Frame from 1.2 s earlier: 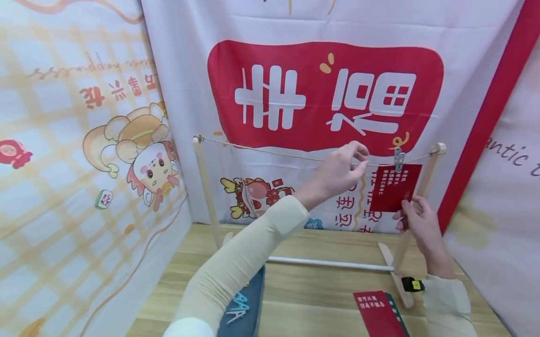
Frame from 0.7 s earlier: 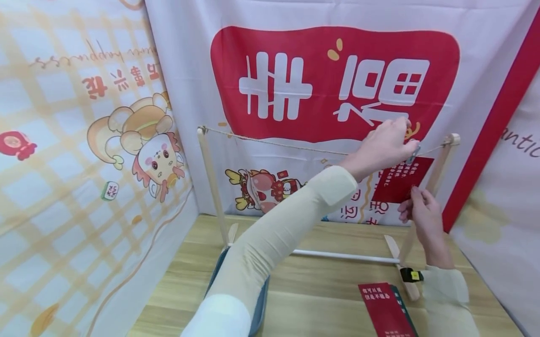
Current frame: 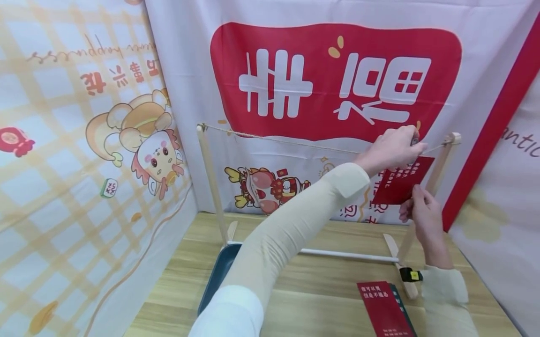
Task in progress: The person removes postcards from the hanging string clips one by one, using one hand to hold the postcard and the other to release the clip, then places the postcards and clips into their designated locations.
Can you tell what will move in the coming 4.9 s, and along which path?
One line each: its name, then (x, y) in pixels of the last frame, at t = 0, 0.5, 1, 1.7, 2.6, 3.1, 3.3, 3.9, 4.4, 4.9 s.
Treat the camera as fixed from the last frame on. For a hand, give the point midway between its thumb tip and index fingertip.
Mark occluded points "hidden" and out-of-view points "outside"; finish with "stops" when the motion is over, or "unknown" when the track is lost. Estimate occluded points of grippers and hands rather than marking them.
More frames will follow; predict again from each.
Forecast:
red postcard with white text: (403, 181) (405, 182) (403, 181) (404, 186) (407, 206) (396, 221) (396, 226) (390, 242) (386, 253) (387, 268)
light gray clothespin: (414, 143) (417, 142) (417, 141) (417, 140) (395, 126) (392, 137) (388, 138) (347, 157) (327, 177) (304, 195)
left hand: (417, 149) (419, 151) (415, 146) (416, 133) (396, 126) (380, 139) (374, 142) (336, 162) (314, 181) (292, 199)
right hand: (404, 191) (408, 193) (407, 194) (408, 197) (409, 219) (401, 235) (401, 241) (396, 255) (392, 264) (394, 279)

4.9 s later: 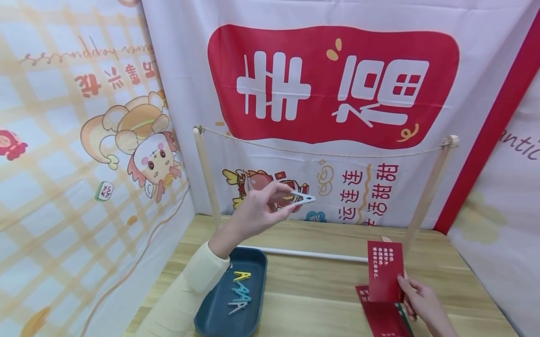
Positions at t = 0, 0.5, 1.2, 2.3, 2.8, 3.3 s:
red postcard with white text: (386, 271) (382, 286) (379, 303) hidden (384, 309) (383, 309)
light gray clothespin: (301, 198) (284, 216) (253, 254) (240, 309) (238, 314) (237, 318)
left hand: (289, 203) (273, 221) (245, 256) (235, 306) (233, 313) (228, 317)
right hand: (393, 283) (391, 296) (391, 310) unknown

